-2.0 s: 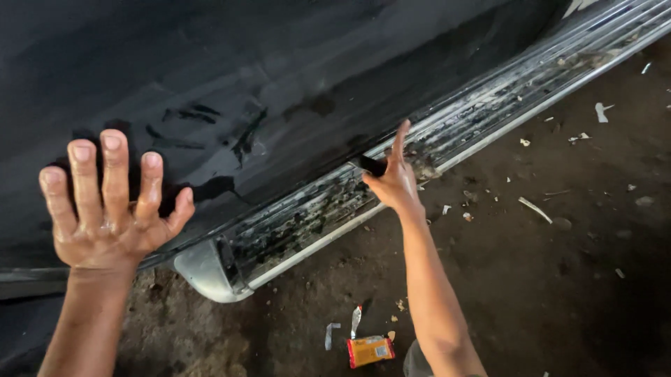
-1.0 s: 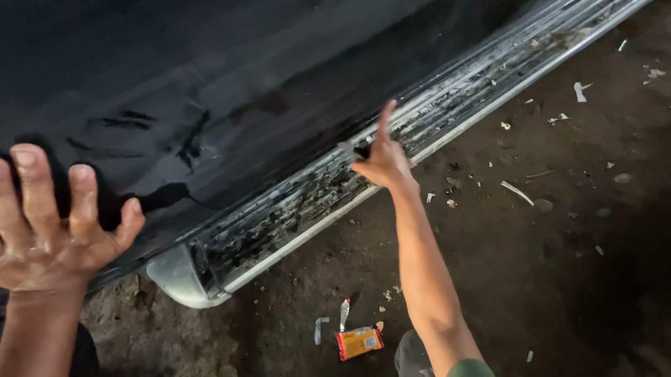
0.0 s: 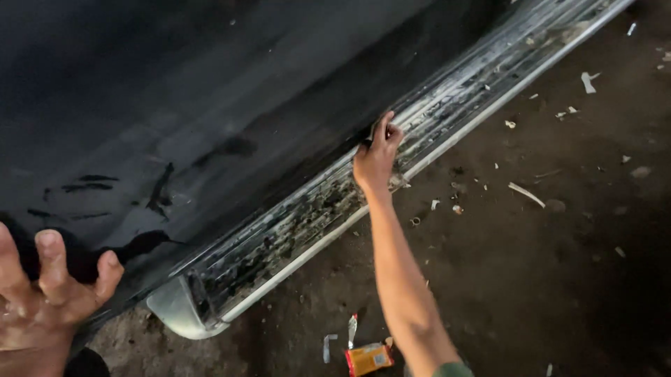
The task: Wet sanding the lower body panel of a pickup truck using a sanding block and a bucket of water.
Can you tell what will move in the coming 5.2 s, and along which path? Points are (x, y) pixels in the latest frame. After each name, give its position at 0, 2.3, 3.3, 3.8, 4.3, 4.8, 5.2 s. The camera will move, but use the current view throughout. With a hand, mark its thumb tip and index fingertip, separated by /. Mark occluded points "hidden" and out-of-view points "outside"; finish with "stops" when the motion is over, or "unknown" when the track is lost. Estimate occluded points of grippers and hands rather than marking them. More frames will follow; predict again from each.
dark gray sanding block: (377, 133) (407, 125) (232, 262) (191, 290) (184, 277) (384, 129) (441, 69)
left hand: (105, 267)/(58, 240) (105, 259)/(49, 237) (75, 289)/(29, 262) (76, 285)/(27, 265) (108, 267)/(64, 233) (97, 263)/(34, 234) (97, 263)/(37, 242)
right hand: (362, 149)/(387, 110) (401, 108)/(397, 106) (223, 251)/(223, 244) (183, 274)/(189, 275) (173, 257)/(175, 260) (386, 109)/(385, 115) (444, 48)/(444, 52)

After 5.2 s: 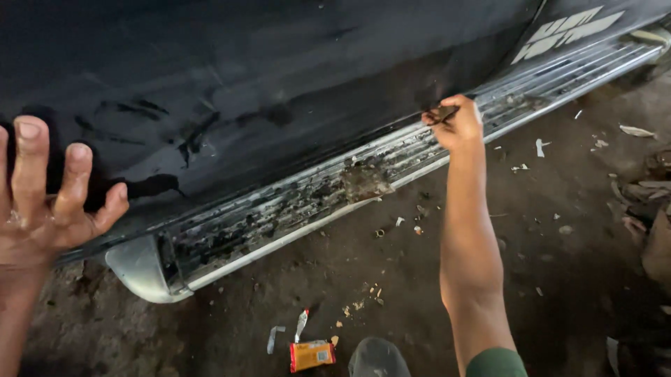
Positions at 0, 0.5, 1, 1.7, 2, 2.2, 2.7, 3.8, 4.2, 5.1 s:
dark gray sanding block: (442, 115) (432, 146) (324, 170) (353, 165) (375, 154) (375, 152) (345, 166) (170, 238) (363, 168) (300, 219)
left hand: (114, 194)/(79, 151) (107, 194)/(73, 148) (112, 191)/(79, 140) (77, 219)/(47, 181) (77, 219)/(72, 193) (85, 212)/(74, 185) (109, 194)/(74, 146) (113, 186)/(90, 136) (118, 188)/(95, 138) (133, 186)/(113, 136)
right hand: (448, 99)/(447, 103) (431, 132)/(431, 132) (331, 170)/(353, 148) (343, 163)/(366, 148) (345, 164)/(375, 141) (354, 156)/(388, 134) (335, 176)/(361, 139) (185, 254)/(198, 214) (343, 185)/(395, 142) (292, 239)/(318, 183)

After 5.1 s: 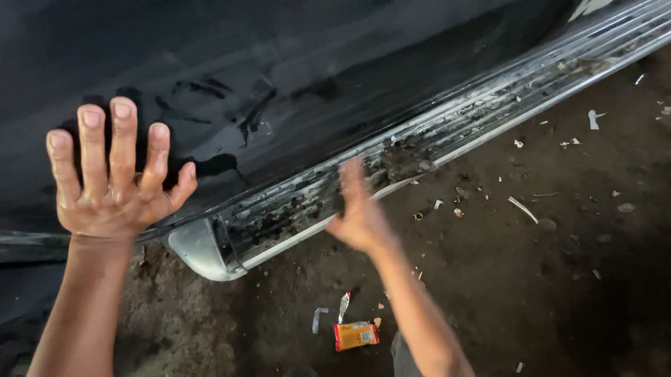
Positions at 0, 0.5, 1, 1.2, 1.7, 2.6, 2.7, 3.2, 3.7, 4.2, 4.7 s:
dark gray sanding block: (341, 194) (348, 160) (280, 266) (262, 317) outside outside outside outside (287, 328) (422, 205) (421, 206)
black water bucket: hidden hidden hidden hidden outside outside outside outside (302, 366) (418, 240) (417, 233)
left hand: (182, 171)/(158, 123) (185, 170)/(158, 120) (199, 166)/(169, 130) (183, 279)/(176, 265) outside outside outside outside (267, 337)/(269, 344) (409, 211)/(401, 204) (417, 197)/(406, 197)
right hand: (334, 214)/(356, 156) (331, 179)/(379, 123) (276, 296)/(268, 231) (265, 354)/(243, 279) outside outside outside outside (270, 352)/(270, 349) (414, 200)/(401, 199) (433, 199)/(422, 202)

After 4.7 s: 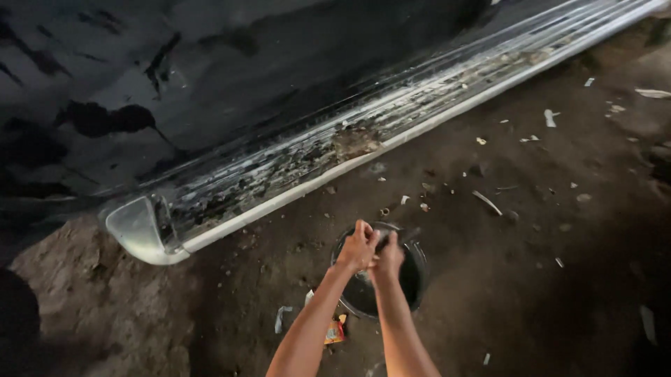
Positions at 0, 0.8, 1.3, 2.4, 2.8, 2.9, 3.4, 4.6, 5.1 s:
dark gray sanding block: (384, 240) (414, 225) (415, 227) (380, 269) (391, 287) (391, 294) (340, 272) (364, 256) (147, 230)
black water bucket: (379, 270) (385, 301) stops
left hand: (379, 232)/(368, 231) (354, 240)/(337, 223) (374, 274)/(380, 276) (314, 141)/(340, 109) (245, 210)/(255, 173) (187, 240)/(194, 207) (151, 284)/(156, 243) (174, 271)/(148, 225) (131, 274)/(114, 262)
right hand: (396, 233)/(385, 236) (406, 230)/(412, 230) (404, 234)/(408, 234) (376, 265)/(378, 256) (388, 285)/(381, 281) (390, 284)/(381, 285) (337, 247)/(328, 248) (344, 269)/(365, 235) (175, 233)/(88, 228)

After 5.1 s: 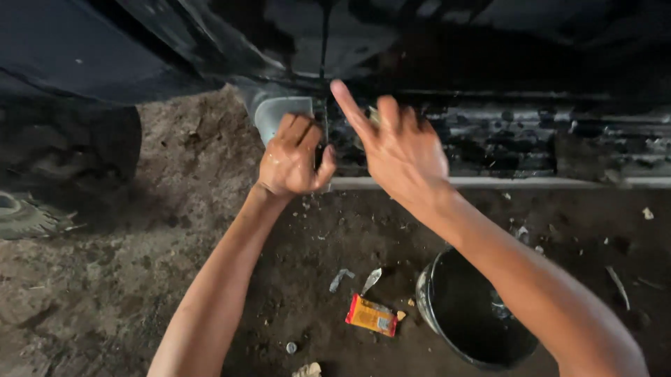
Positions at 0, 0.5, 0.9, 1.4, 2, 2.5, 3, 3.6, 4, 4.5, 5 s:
dark gray sanding block: (380, 117) (440, 114) (459, 127) (444, 111) (394, 112) (426, 102) (415, 97) (398, 103) (411, 117) (447, 95) (458, 90)
left hand: (330, 151)/(323, 131) (324, 141)/(316, 129) (324, 139)/(320, 128) (324, 140)/(320, 129) (321, 136)/(318, 126) (325, 138)/(319, 127) (325, 131)/(317, 129) stops
right hand: (388, 133)/(346, 87) (440, 117)/(399, 81) (458, 133)/(445, 100) (435, 104)/(428, 92) (417, 102)/(393, 87) (437, 101)/(419, 85) (435, 95)/(413, 78) (420, 92)/(396, 78) (427, 111)/(400, 96) (457, 92)/(450, 75) (440, 82)/(468, 84)

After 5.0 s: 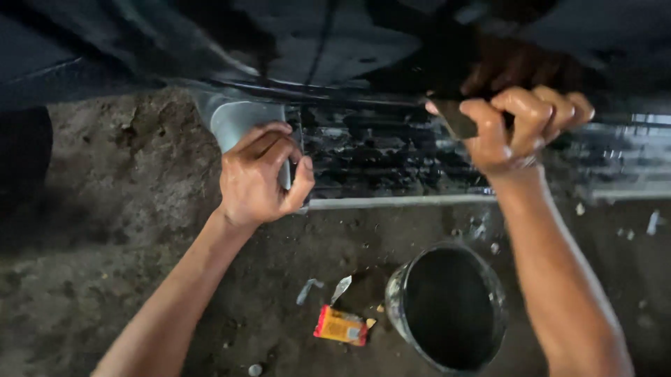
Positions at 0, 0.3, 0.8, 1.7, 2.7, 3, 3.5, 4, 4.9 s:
dark gray sanding block: (456, 117) (460, 117) (278, 105) hidden (411, 114) (424, 114) (446, 115) (460, 115) (488, 116)
left hand: (305, 156)/(295, 157) (307, 157)/(296, 159) (306, 158)/(294, 156) (295, 161)/(284, 165) (303, 160)/(298, 159) (307, 157)/(300, 156) (310, 154)/(303, 156) (311, 158)/(304, 157) (311, 150)/(302, 151)
right hand: (437, 107)/(468, 112) (433, 107)/(465, 109) (323, 100)/(326, 98) (419, 298)/(422, 282) (435, 109)/(465, 114) (427, 102)/(452, 112) (400, 110)/(410, 106) (536, 141)/(518, 152) (462, 102)/(494, 105)

